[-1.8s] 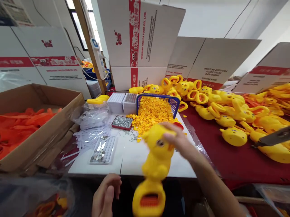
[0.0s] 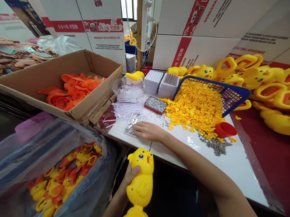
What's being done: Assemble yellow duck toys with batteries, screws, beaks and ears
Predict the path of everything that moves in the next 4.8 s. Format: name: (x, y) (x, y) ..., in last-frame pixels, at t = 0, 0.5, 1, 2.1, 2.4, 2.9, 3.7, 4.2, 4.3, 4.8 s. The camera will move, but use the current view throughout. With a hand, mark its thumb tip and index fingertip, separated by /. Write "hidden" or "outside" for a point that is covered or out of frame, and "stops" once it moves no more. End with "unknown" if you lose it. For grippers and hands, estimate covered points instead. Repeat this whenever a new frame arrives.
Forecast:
yellow duck toy with loop handle: (140, 187) (143, 196) hidden (140, 210) (137, 204) (131, 204) (133, 193) (141, 197) (144, 202) (149, 216)
silver button battery: hidden hidden (143, 142) (155, 177) (148, 173) (143, 173) hidden hidden hidden hidden
left hand: (139, 165)/(141, 158) (142, 174)/(142, 158) unknown
right hand: (135, 133)/(136, 134) (135, 131)/(135, 132) (144, 140)/(140, 141) (154, 181)/(155, 181) (145, 137)/(141, 136) (141, 124)/(136, 125) (144, 162)/(142, 165) (154, 171)/(154, 169) (156, 179)/(156, 166) (163, 204)/(149, 168)

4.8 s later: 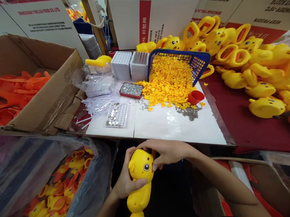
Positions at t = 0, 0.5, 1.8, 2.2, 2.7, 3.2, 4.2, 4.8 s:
yellow duck toy with loop handle: (140, 190) (138, 195) (136, 199) (133, 175) (135, 170) (141, 171) (148, 171) (156, 145)
silver button battery: hidden hidden hidden (146, 151) (146, 144) (152, 147) hidden hidden
left hand: (144, 180)/(136, 150) (143, 187)/(142, 154) (141, 186)/(146, 161) (133, 159)/(134, 132) (134, 152)/(132, 127) (140, 156)/(133, 129) (146, 158)/(136, 132) (139, 126)/(139, 139)
right hand: (148, 176)/(135, 151) (153, 177)/(131, 158) (153, 181)/(134, 159) (146, 153)/(141, 135) (153, 148)/(145, 146) (153, 147)/(152, 150) (152, 145)/(147, 134) (156, 124)/(153, 115)

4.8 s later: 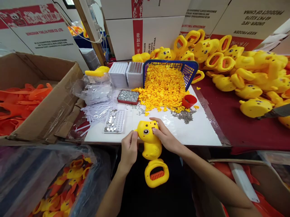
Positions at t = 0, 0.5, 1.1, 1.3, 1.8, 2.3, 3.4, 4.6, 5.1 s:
yellow duck toy with loop handle: (152, 149) (151, 139) (149, 136) (149, 135) (149, 136) (153, 142) (154, 150) (156, 149) (157, 149)
small yellow battery cover: hidden hidden hidden hidden hidden (165, 123) (153, 124) (154, 125) (157, 128)
left hand: (136, 130)/(136, 143) (141, 119)/(138, 131) (138, 118)/(136, 129) (136, 116)/(136, 127) (135, 117)/(136, 127) (155, 129)/(154, 117) (155, 136)/(153, 123) (155, 132)/(153, 121) (158, 133)/(162, 130)
right hand: (151, 128)/(148, 119) (153, 120)/(151, 114) (156, 112)/(152, 110) (158, 111)/(156, 110) (161, 116)/(159, 116) (167, 126)/(162, 123) (158, 126)/(151, 124) (156, 122)/(158, 127) (162, 127)/(164, 132)

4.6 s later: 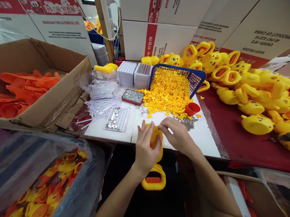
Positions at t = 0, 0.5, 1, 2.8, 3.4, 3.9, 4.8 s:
yellow duck toy with loop handle: (156, 152) (158, 152) (158, 153) (164, 151) (168, 154) stops
dark electric screwdriver: outside outside outside outside hidden hidden (246, 126)
small metal screw: hidden hidden hidden hidden (193, 139) (184, 139) hidden
left hand: (157, 135)/(157, 124) (160, 137)/(164, 135) (160, 137)/(163, 134) (170, 135)/(172, 129) (174, 140)/(174, 127) (174, 139)/(175, 129) (176, 139)/(176, 127)
right hand: (160, 125)/(161, 131) (165, 131)/(166, 136) (178, 122)/(175, 121) outside (250, 127)/(241, 128) (232, 125)/(224, 125) (218, 126)/(215, 126)

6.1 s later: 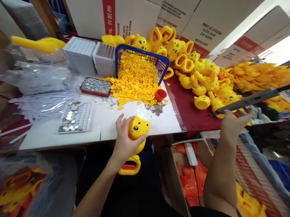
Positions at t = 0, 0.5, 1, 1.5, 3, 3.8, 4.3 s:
yellow duck toy with loop handle: (136, 143) (138, 145) (140, 143) (131, 162) (99, 170) (85, 178) (78, 173)
dark electric screwdriver: (248, 101) (255, 91) (255, 91) (255, 91) hidden hidden hidden
orange lower beak piece: hidden hidden (185, 139) (148, 139) (115, 159) (121, 155) (117, 158)
left hand: (145, 133)/(135, 118) (145, 136)/(137, 119) (147, 137)/(137, 119) (140, 152)/(128, 127) (113, 165)/(106, 144) (104, 173)/(95, 178) (96, 193)/(59, 162)
right hand: (225, 112)/(240, 107) (169, 171)/(167, 167) (189, 144)/(184, 140) (149, 124)/(144, 125) (115, 148)/(106, 151) (112, 157)/(106, 152) (100, 207)/(87, 141)

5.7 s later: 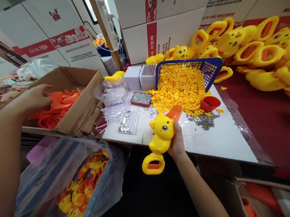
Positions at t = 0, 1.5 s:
yellow duck toy with loop handle: (159, 142) (157, 150)
orange lower beak piece: (174, 113) (158, 121)
left hand: (64, 86)/(55, 87) (150, 131)/(139, 120)
right hand: (176, 120)/(161, 120) (154, 132)/(150, 127)

